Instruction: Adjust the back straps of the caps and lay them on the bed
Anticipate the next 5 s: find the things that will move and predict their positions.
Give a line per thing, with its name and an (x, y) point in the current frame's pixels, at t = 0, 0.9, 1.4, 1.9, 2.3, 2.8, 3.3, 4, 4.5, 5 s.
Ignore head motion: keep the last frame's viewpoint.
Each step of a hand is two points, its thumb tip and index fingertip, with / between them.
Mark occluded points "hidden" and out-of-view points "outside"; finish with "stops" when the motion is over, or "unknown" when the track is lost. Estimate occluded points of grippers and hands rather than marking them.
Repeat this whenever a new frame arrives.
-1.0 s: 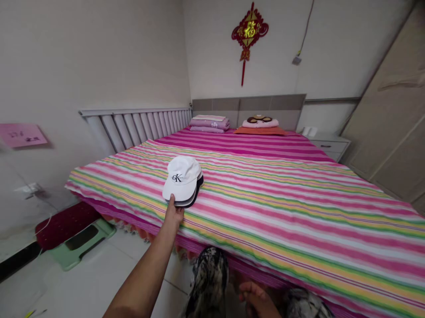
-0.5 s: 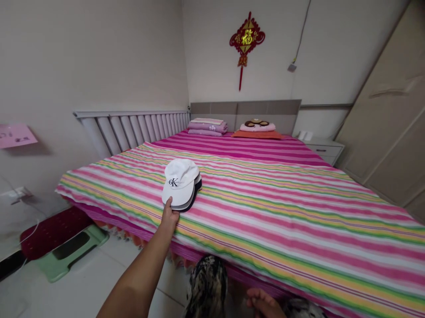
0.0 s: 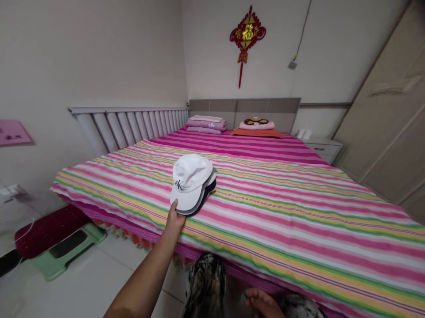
white CK cap: (191, 179) (187, 182) (187, 182) (187, 182) (187, 182) (186, 182) (183, 161) (261, 263) (269, 288) outside
gray Always cap: (200, 200) (191, 189) stops
left hand: (178, 200)/(178, 195) (196, 237)/(197, 237) (221, 240)/(224, 263) unknown
right hand: (248, 294)/(247, 295) (247, 294)/(246, 297) (278, 260)/(274, 282) (369, 249)/(327, 254) (260, 277)/(258, 280) (250, 300)/(244, 300) (248, 306)/(243, 307) (288, 255)/(272, 229) (314, 300)/(279, 254) unknown

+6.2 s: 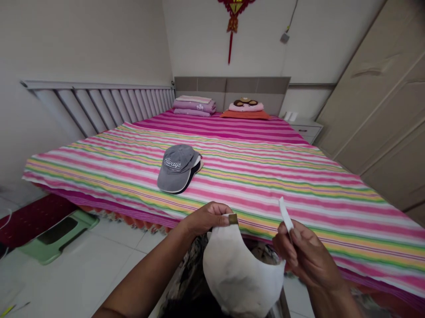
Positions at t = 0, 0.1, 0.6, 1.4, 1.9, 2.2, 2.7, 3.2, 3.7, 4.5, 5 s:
left hand: (230, 221)/(232, 222) (231, 221)/(233, 223) (232, 220)/(234, 223) (234, 221)/(234, 226) (239, 226)/(236, 230) (240, 226)/(236, 231) (239, 223)/(236, 219) (238, 236)/(236, 222) stops
right hand: (289, 227)/(279, 232) (284, 226)/(276, 236) (255, 223)/(262, 234) (251, 226)/(254, 235) (250, 229)/(254, 238) (251, 228)/(254, 237) (249, 222)/(252, 232) (246, 223)/(249, 233) (246, 225)/(247, 234) (244, 226)/(246, 235) (242, 224)/(244, 233)

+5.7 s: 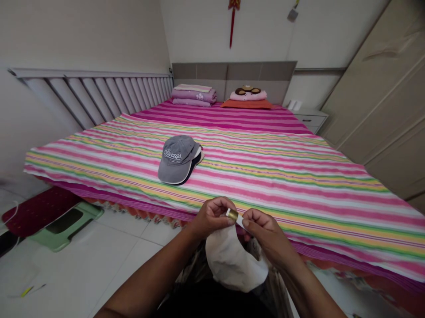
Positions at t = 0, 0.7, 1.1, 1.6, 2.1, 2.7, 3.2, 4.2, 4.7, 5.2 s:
white CK cap: (233, 260) (235, 258) (236, 259) (247, 266) (249, 266) stops
left hand: (235, 223)/(234, 213) (234, 221)/(232, 211) (241, 225)/(238, 215) (243, 214)/(239, 220) (240, 215)/(237, 217) (240, 216)/(239, 221) (241, 216)/(235, 220) (245, 222)/(243, 225) (248, 234)/(245, 220) (249, 233)/(247, 224)
right hand: (241, 218)/(243, 226) (241, 215)/(241, 229) (241, 213)/(243, 228) (248, 214)/(252, 227) (249, 220)/(255, 229) (243, 228)/(237, 216) (247, 228)/(241, 226) (253, 225)/(257, 234) (255, 222)/(259, 230) (252, 223)/(257, 232)

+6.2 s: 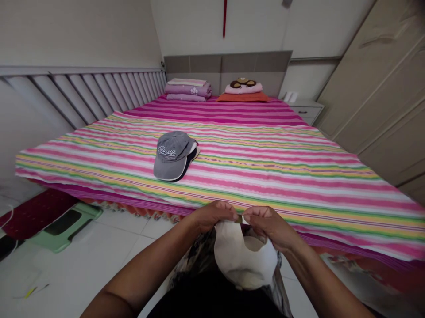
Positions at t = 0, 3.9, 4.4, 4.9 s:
white CK cap: (244, 257) hidden (271, 224) (261, 201)

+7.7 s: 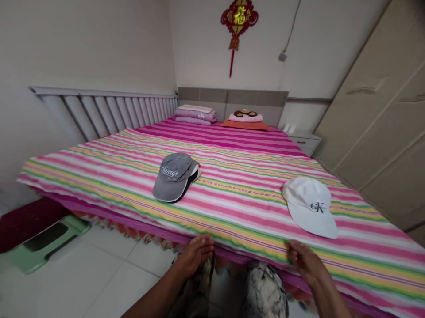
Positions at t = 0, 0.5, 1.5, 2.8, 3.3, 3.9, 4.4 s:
gray Always cap: (174, 176) (174, 176) (174, 176) (234, 251) (242, 279) (232, 302) (227, 293)
left hand: (206, 240)/(208, 236) (167, 207)/(167, 206) (160, 191)/(156, 193) (198, 226)/(211, 216) (211, 242)/(219, 235) (225, 241)/(228, 240) (227, 237)/(228, 237)
right hand: (287, 241)/(295, 243) (246, 262)/(247, 253) (212, 244)/(213, 246) (261, 247)/(247, 231) (278, 253)/(258, 250) (280, 239)/(264, 248) (258, 237)/(250, 240)

